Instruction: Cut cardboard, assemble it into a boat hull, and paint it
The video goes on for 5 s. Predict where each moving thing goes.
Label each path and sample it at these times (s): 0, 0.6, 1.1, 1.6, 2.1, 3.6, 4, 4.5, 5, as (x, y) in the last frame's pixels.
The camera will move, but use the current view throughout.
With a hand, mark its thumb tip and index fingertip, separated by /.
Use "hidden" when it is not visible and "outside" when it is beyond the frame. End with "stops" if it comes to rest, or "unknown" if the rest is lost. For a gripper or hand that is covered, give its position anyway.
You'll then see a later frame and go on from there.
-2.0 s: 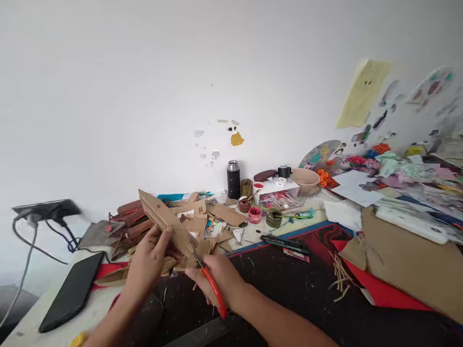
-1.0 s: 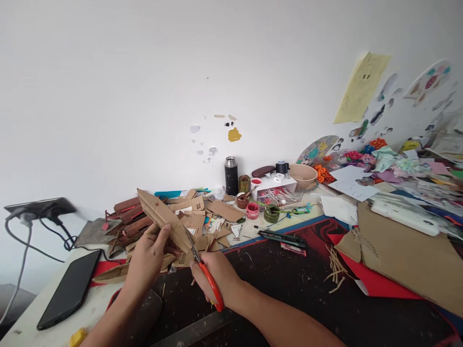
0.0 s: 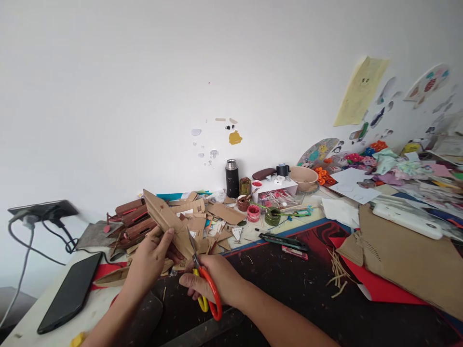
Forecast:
left hand: (180, 227)/(175, 230) (183, 228)/(177, 232) (183, 228)/(177, 231) (183, 228)/(177, 229) (182, 227)/(175, 235) (187, 232)/(180, 234) (187, 231)/(182, 232) (188, 231)/(183, 237) (188, 230)/(183, 239)
right hand: (174, 286)/(183, 276) (182, 273)/(196, 280) (188, 271)/(197, 281) (188, 271)/(196, 283) (180, 279)/(189, 277) (189, 268)/(197, 282) stops

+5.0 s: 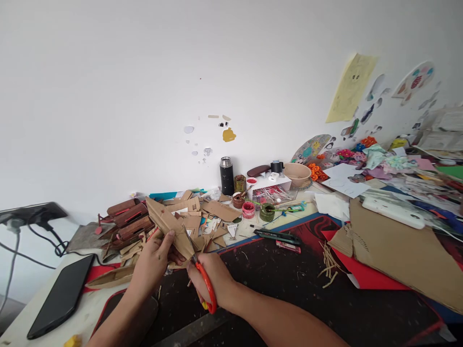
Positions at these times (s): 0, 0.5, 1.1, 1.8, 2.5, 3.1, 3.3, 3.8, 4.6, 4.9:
right hand: (186, 266)/(190, 279) (184, 265)/(189, 279) (169, 281)/(182, 278) (180, 269)/(190, 280) (183, 267)/(188, 278) (181, 266)/(188, 277) (178, 265)/(188, 274) (169, 266)/(176, 266) (176, 263)/(186, 273) (174, 261)/(183, 276)

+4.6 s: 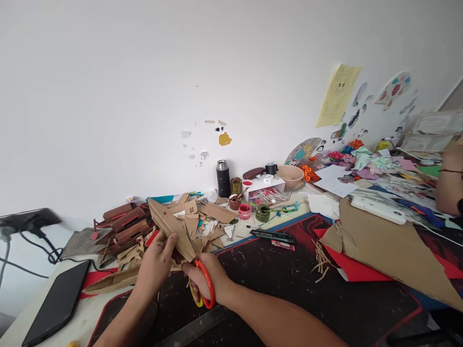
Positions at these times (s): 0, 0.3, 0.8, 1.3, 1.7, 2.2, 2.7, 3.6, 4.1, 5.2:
pointed cardboard hull piece: (172, 228) (175, 229) (167, 224) (169, 227) (156, 224) (123, 219) (130, 221) (136, 224) stops
red and yellow scissors: (198, 264) (198, 265) (205, 243) (202, 251) (198, 256) (190, 270) (187, 280) (184, 287) (183, 287) (181, 289)
left hand: (181, 231)/(177, 237) (183, 232)/(180, 238) (177, 228)/(172, 238) (176, 230)/(174, 241) (161, 222)/(160, 231) (124, 216)/(127, 220) (131, 217)/(137, 223) (140, 221)/(142, 222) (142, 220)/(145, 224) (145, 221)/(149, 219)
right hand: (175, 264)/(184, 274) (173, 262)/(182, 276) (195, 238)/(198, 252) (182, 254)/(191, 257) (179, 258)/(187, 262) (178, 280)/(171, 282) (166, 296)/(168, 290) (162, 309)/(165, 295) (163, 304)/(167, 295) (166, 310)/(162, 295)

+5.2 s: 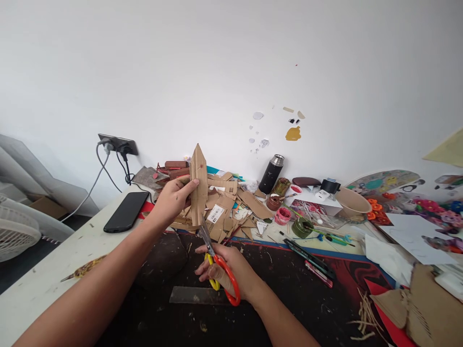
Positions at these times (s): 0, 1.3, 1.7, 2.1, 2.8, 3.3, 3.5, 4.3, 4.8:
left hand: (206, 183)/(205, 183) (211, 186)/(209, 189) (209, 187)/(208, 188) (210, 186)/(208, 189) (210, 186)/(208, 189) (211, 188)/(209, 190) (211, 188)/(209, 190) stops
right hand: (204, 269)/(194, 251) (203, 263)/(197, 253) (204, 263)/(197, 252) (202, 264)/(197, 252) (202, 264)/(197, 252) (201, 264)/(198, 253) (200, 262)/(198, 254) (198, 259)/(206, 262) (201, 255)/(209, 263)

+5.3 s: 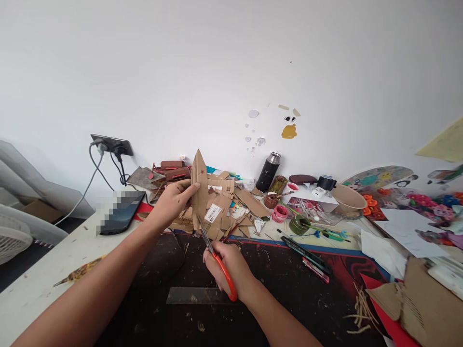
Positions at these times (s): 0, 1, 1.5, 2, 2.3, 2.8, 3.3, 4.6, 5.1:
right hand: (201, 254)/(205, 264) (192, 273)/(196, 257) (194, 259)/(203, 263) (193, 259)/(203, 262) (192, 268)/(198, 259) (190, 281)/(195, 253) (194, 262)/(198, 260) (195, 257)/(202, 260) (193, 282)/(198, 256)

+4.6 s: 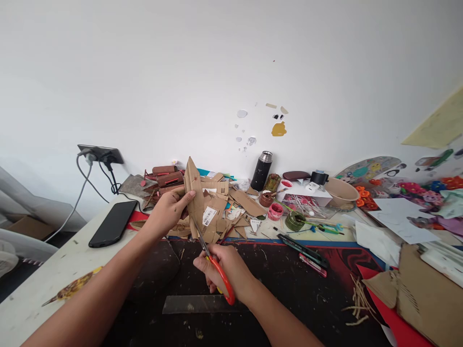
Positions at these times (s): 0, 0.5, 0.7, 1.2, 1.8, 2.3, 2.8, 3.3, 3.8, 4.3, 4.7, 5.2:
left hand: (201, 192)/(198, 200) (199, 191)/(197, 198) (200, 191)/(198, 198) (201, 192)/(200, 198) (205, 190)/(203, 197) (206, 190)/(202, 199) (204, 191)/(201, 192) stops
right hand: (189, 263)/(197, 266) (187, 290)/(193, 262) (186, 293)/(192, 261) (186, 285)/(193, 262) (189, 265)/(197, 266) (191, 260)/(202, 267) (196, 262)/(207, 273) (188, 267)/(197, 269) (185, 300)/(191, 267) (186, 301)/(190, 267) (186, 301)/(191, 267) (183, 283)/(196, 271)

